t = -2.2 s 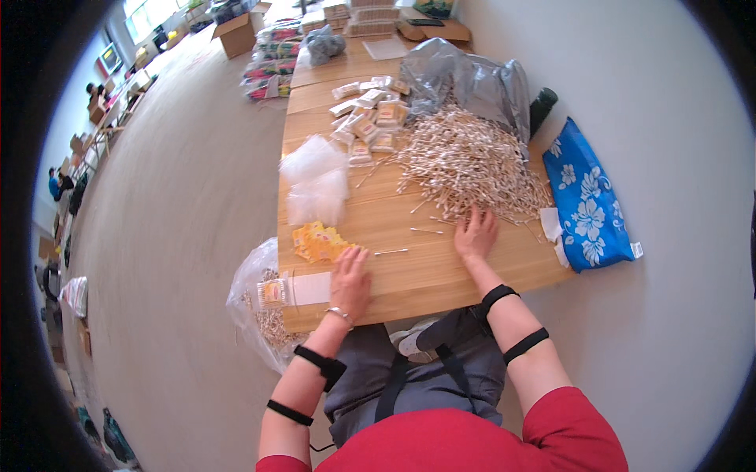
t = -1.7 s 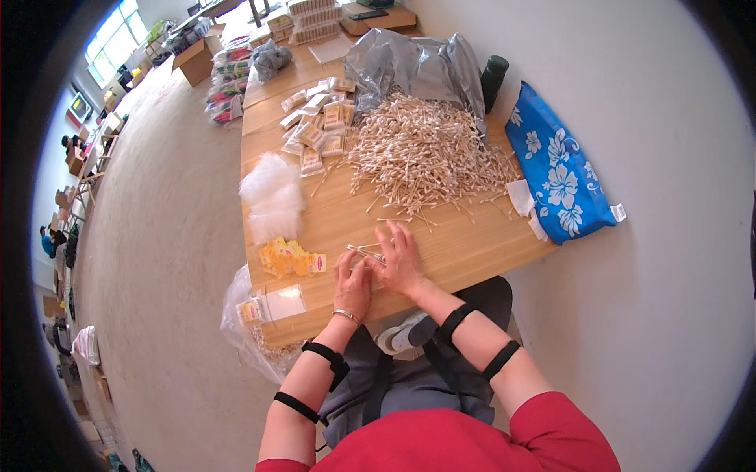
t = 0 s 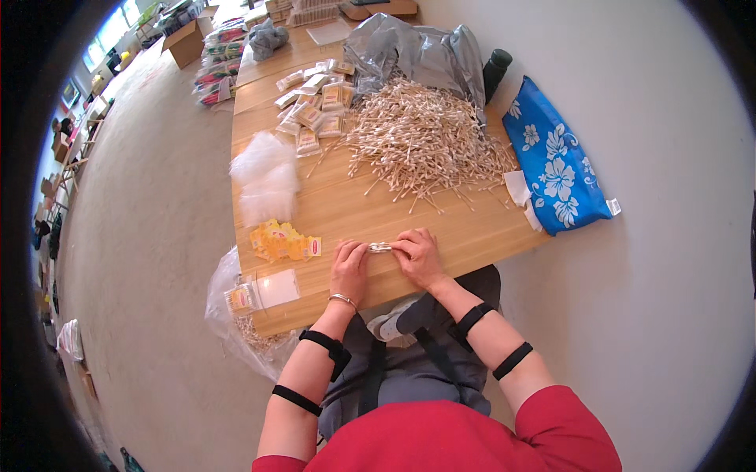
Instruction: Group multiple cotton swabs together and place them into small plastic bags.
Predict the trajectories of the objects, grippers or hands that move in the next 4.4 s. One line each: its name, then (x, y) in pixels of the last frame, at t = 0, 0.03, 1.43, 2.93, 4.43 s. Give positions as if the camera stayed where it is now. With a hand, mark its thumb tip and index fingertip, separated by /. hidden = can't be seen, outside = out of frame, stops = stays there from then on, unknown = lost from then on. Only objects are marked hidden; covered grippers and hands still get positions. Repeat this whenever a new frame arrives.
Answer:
small bunch of cotton swabs: (379, 247) (379, 247) (360, 250) (369, 245) (361, 249)
left hand: (368, 253)/(367, 245) (368, 253)/(367, 246) (341, 243)/(338, 224) (354, 251)/(349, 227) (345, 244)/(340, 227)
right hand: (395, 253)/(394, 245) (395, 252)/(395, 246) (361, 280)/(371, 234) (395, 196)/(390, 189) (369, 229)/(366, 227)

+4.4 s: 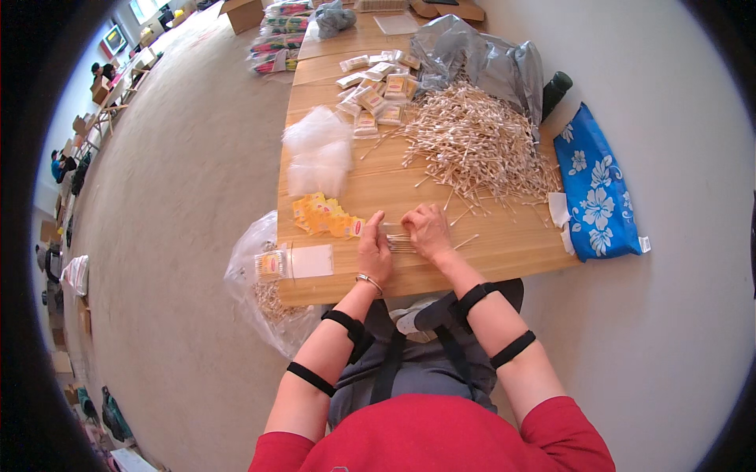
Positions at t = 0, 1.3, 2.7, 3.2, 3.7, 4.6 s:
left hand: (386, 233)/(384, 215) (379, 225)/(383, 210) (369, 226)/(379, 211) (375, 231)/(377, 213) (383, 260)/(383, 239) (403, 287)/(393, 252)
right hand: (412, 223)/(409, 220) (416, 227)/(418, 205) (410, 227)/(407, 210) (392, 270)/(406, 226) (388, 274)/(406, 225) unknown

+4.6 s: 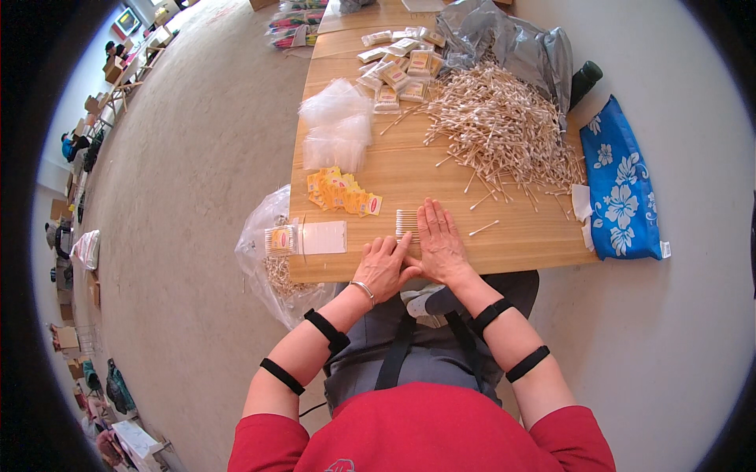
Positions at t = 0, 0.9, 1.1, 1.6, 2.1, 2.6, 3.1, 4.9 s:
small plastic bag of swabs with yellow label: (281, 238) (281, 238) (281, 238) (281, 238) (281, 238) (281, 238) (281, 238) (298, 241)
small bunch of cotton swabs: (408, 225) (409, 224) (408, 225) (407, 226) (410, 227) (409, 228) (405, 233) (319, 239)
left hand: (416, 270)/(408, 233) (422, 260)/(408, 225) (420, 259)/(408, 224) (422, 255)/(410, 219) (407, 245)/(405, 215) (403, 216)/(401, 205) (393, 218)/(394, 202) (280, 231)/(278, 220)

